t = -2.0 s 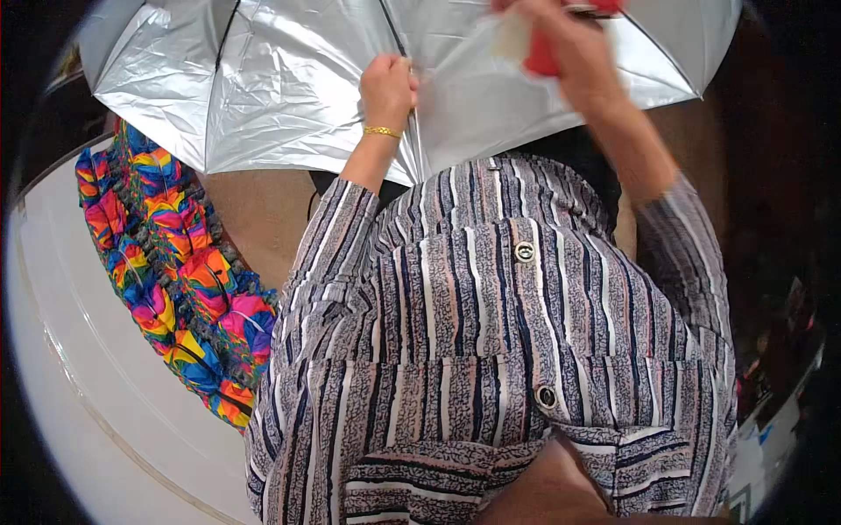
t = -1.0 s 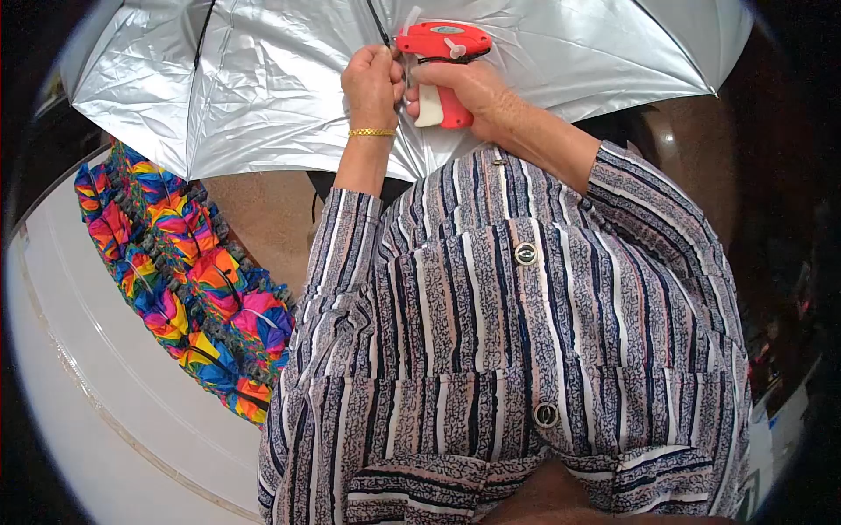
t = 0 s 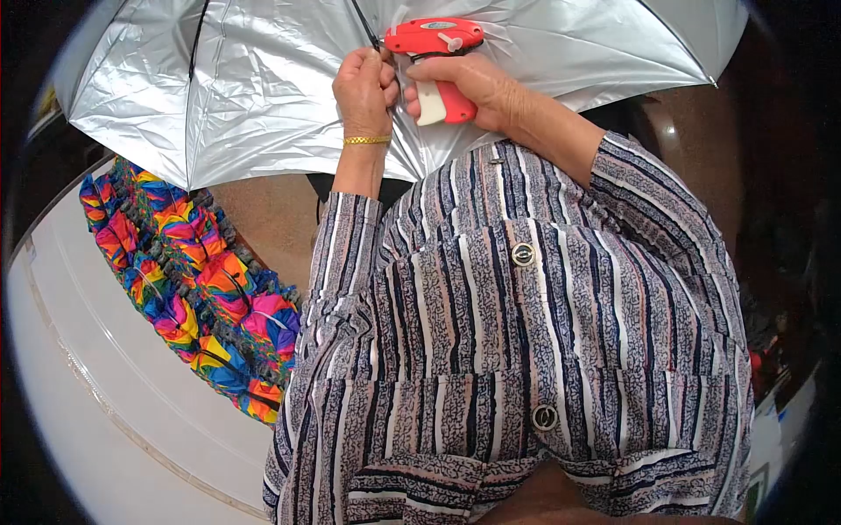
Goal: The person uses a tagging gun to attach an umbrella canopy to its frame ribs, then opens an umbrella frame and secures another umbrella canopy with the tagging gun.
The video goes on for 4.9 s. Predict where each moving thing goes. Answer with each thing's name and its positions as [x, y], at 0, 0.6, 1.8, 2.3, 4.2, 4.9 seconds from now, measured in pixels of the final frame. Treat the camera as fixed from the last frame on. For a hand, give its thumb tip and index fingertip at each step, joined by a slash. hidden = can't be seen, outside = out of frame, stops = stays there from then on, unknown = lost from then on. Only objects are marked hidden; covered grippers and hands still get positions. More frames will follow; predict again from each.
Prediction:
red and white tagging gun: [436, 62] [436, 63] [445, 51] outside outside outside
open silver umbrella: [378, 46] [380, 45] outside outside outside outside
left hand: [373, 51]/[385, 54] [376, 51]/[388, 56] [386, 41]/[396, 51] outside outside outside
right hand: [413, 71]/[405, 72] [413, 75]/[406, 74] [419, 63]/[418, 63] outside outside outside

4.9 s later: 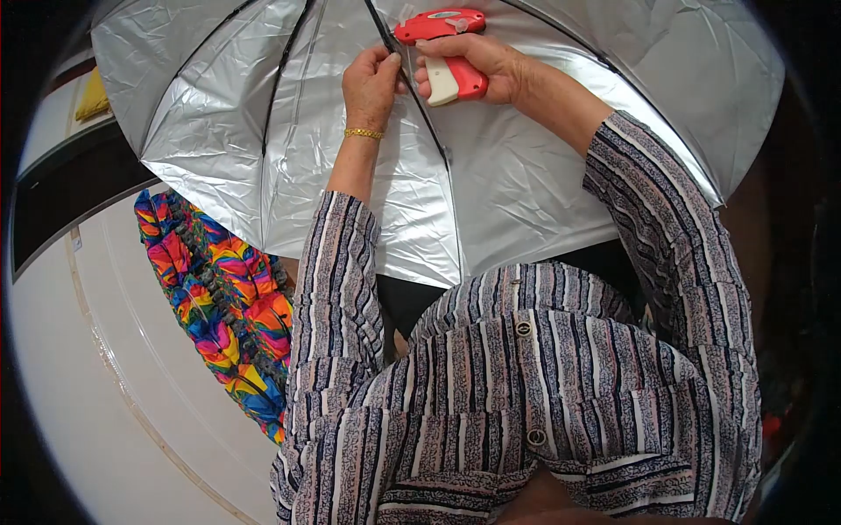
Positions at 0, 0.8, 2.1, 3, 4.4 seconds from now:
red and white tagging gun: [444, 49] [439, 41] [523, 71] [473, 175] [464, 180]
open silver umbrella: [418, 98] [421, 98] [419, 86] [430, 149] hidden
left hand: [396, 54]/[399, 55] [399, 51]/[403, 52] [319, 148]/[302, 149] [427, 160]/[430, 160] unknown
right hand: [422, 46]/[417, 57] [414, 48]/[414, 54] [502, 88]/[498, 77] [452, 180]/[450, 173] [444, 189]/[438, 188]

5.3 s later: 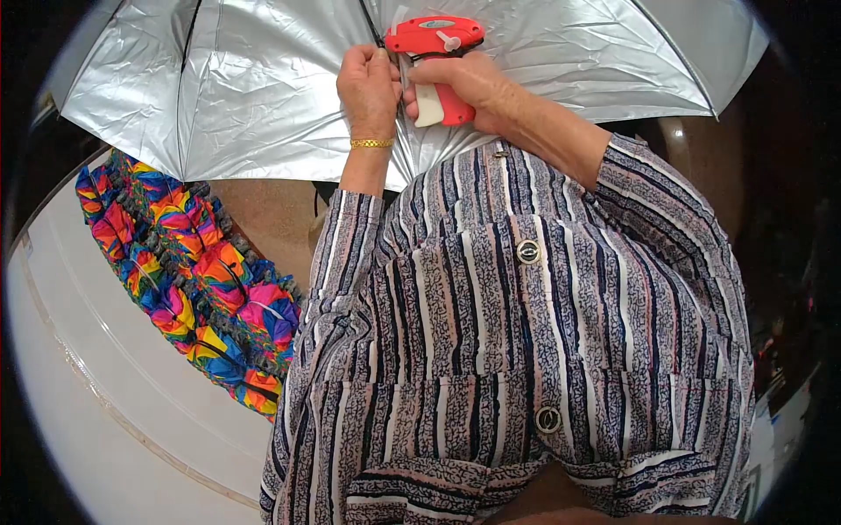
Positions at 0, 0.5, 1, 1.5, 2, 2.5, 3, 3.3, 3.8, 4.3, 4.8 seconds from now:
red and white tagging gun: [436, 62] [435, 53] outside outside outside outside outside outside [553, 66] hidden [476, 26]
open silver umbrella: [389, 50] [381, 21] outside outside outside outside outside outside outside outside [383, 31]
left hand: [381, 50]/[387, 53] [387, 50]/[392, 54] outside outside outside outside outside outside [219, 75]/[193, 84] [265, 43]/[251, 52] [381, 43]/[388, 46]
right hand: [412, 75]/[407, 75] [411, 68]/[413, 72] outside outside outside outside outside outside [531, 65]/[518, 75] unknown

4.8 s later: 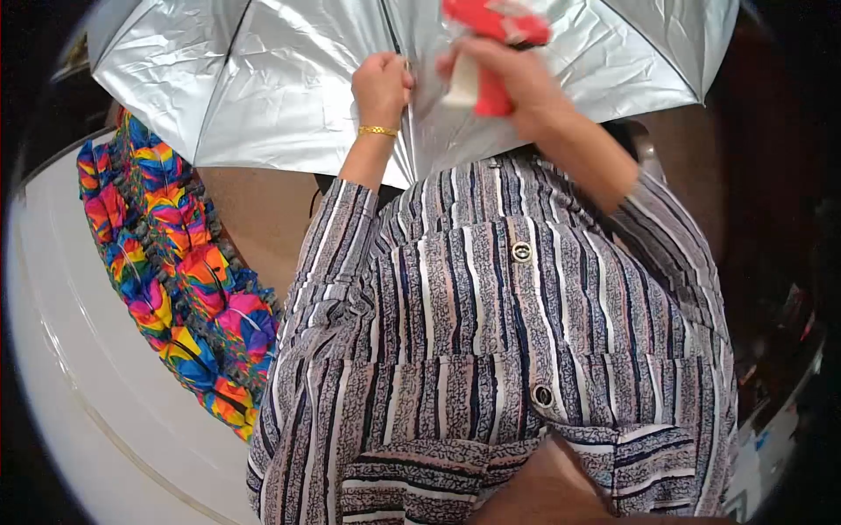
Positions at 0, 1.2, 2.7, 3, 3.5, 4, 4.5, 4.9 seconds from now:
red and white tagging gun: [489, 50] [449, 79] outside outside outside outside outside [553, 103]
open silver umbrella: [405, 50] [405, 62] outside [411, 3] [409, 7] [411, 5] [408, 12] [431, 17]
left hand: [402, 60]/[406, 64] [398, 62]/[403, 67] outside outside outside outside outside [255, 69]/[238, 72]
right hand: [466, 43]/[458, 43] [426, 83]/[419, 85] outside outside outside outside outside [538, 101]/[526, 108]

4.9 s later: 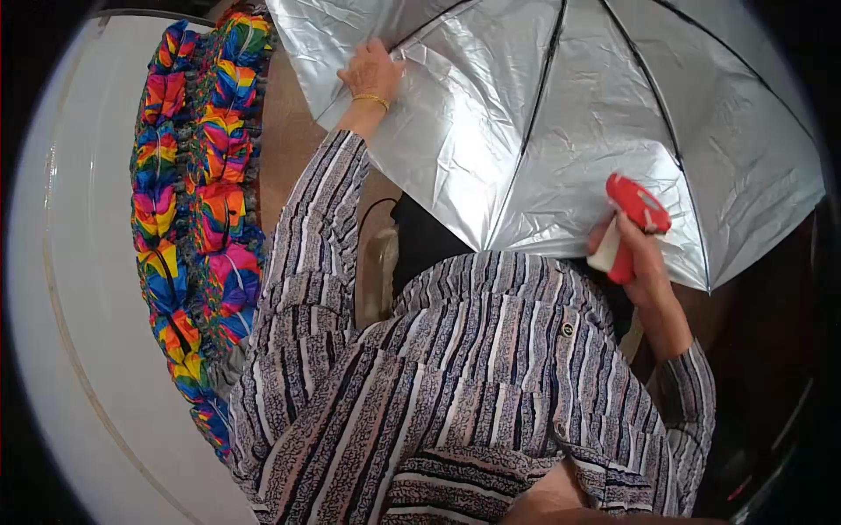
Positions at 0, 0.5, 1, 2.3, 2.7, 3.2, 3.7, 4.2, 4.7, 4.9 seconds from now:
red and white tagging gun: [628, 223] [753, 159] [732, 170] [565, 176] [561, 177] [563, 174] [563, 174] [564, 171] stops
open silver umbrella: [559, 102] [549, 87] [531, 118] [529, 138] [530, 140] [529, 142] [529, 139] [533, 137] [545, 81] [550, 82]
left hand: [395, 58]/[379, 51] [429, 53]/[415, 52] [521, 125]/[521, 130] [528, 138]/[530, 145] [530, 138]/[533, 147] [529, 140]/[532, 147] [525, 138]/[527, 144] [530, 135]/[530, 141] [533, 137]/[532, 147] [531, 139]/[532, 149]
right hand: [620, 217]/[606, 217] [744, 138]/[731, 122] [710, 142]/[706, 131] [545, 176]/[539, 173] [542, 173]/[537, 174] [543, 171]/[539, 171] [546, 179]/[539, 176] [547, 172]/[539, 170] [550, 165]/[545, 161] [547, 171]/[543, 171]

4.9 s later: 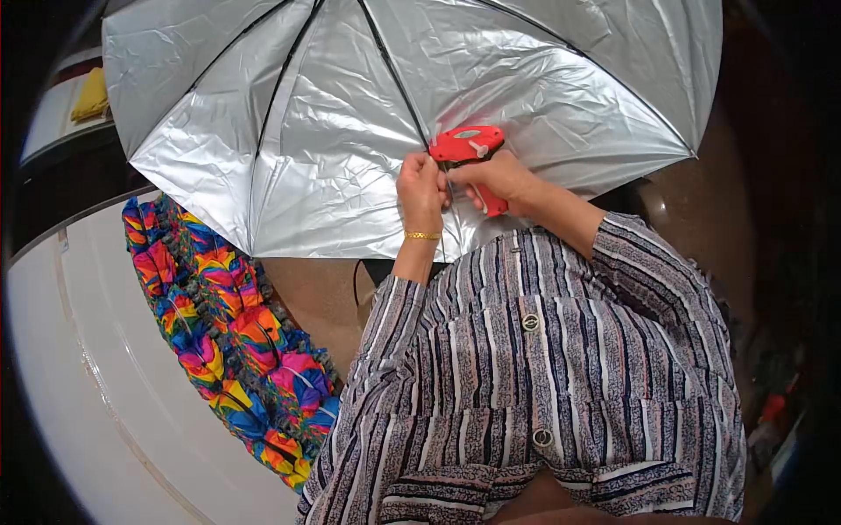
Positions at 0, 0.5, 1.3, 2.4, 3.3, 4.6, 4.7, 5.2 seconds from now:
red and white tagging gun: [470, 163] [481, 87] [432, 53] [432, 42] [540, 130] [460, 153] [465, 158] [457, 159]
open silver umbrella: [410, 94] [408, 92] [409, 92] [414, 106] [404, 60] [399, 136] stops
left hand: [429, 156]/[437, 163] [423, 145]/[418, 156] [395, 56]/[393, 55] [398, 59]/[394, 59] [316, 170]/[287, 168] [414, 145]/[419, 146] stops
right hand: [453, 179]/[453, 180] [455, 94]/[456, 98] [404, 56]/[404, 61] [411, 55]/[418, 60] [521, 130]/[516, 133] [441, 156]/[435, 157] [442, 163]/[438, 163] [437, 169]/[433, 169]

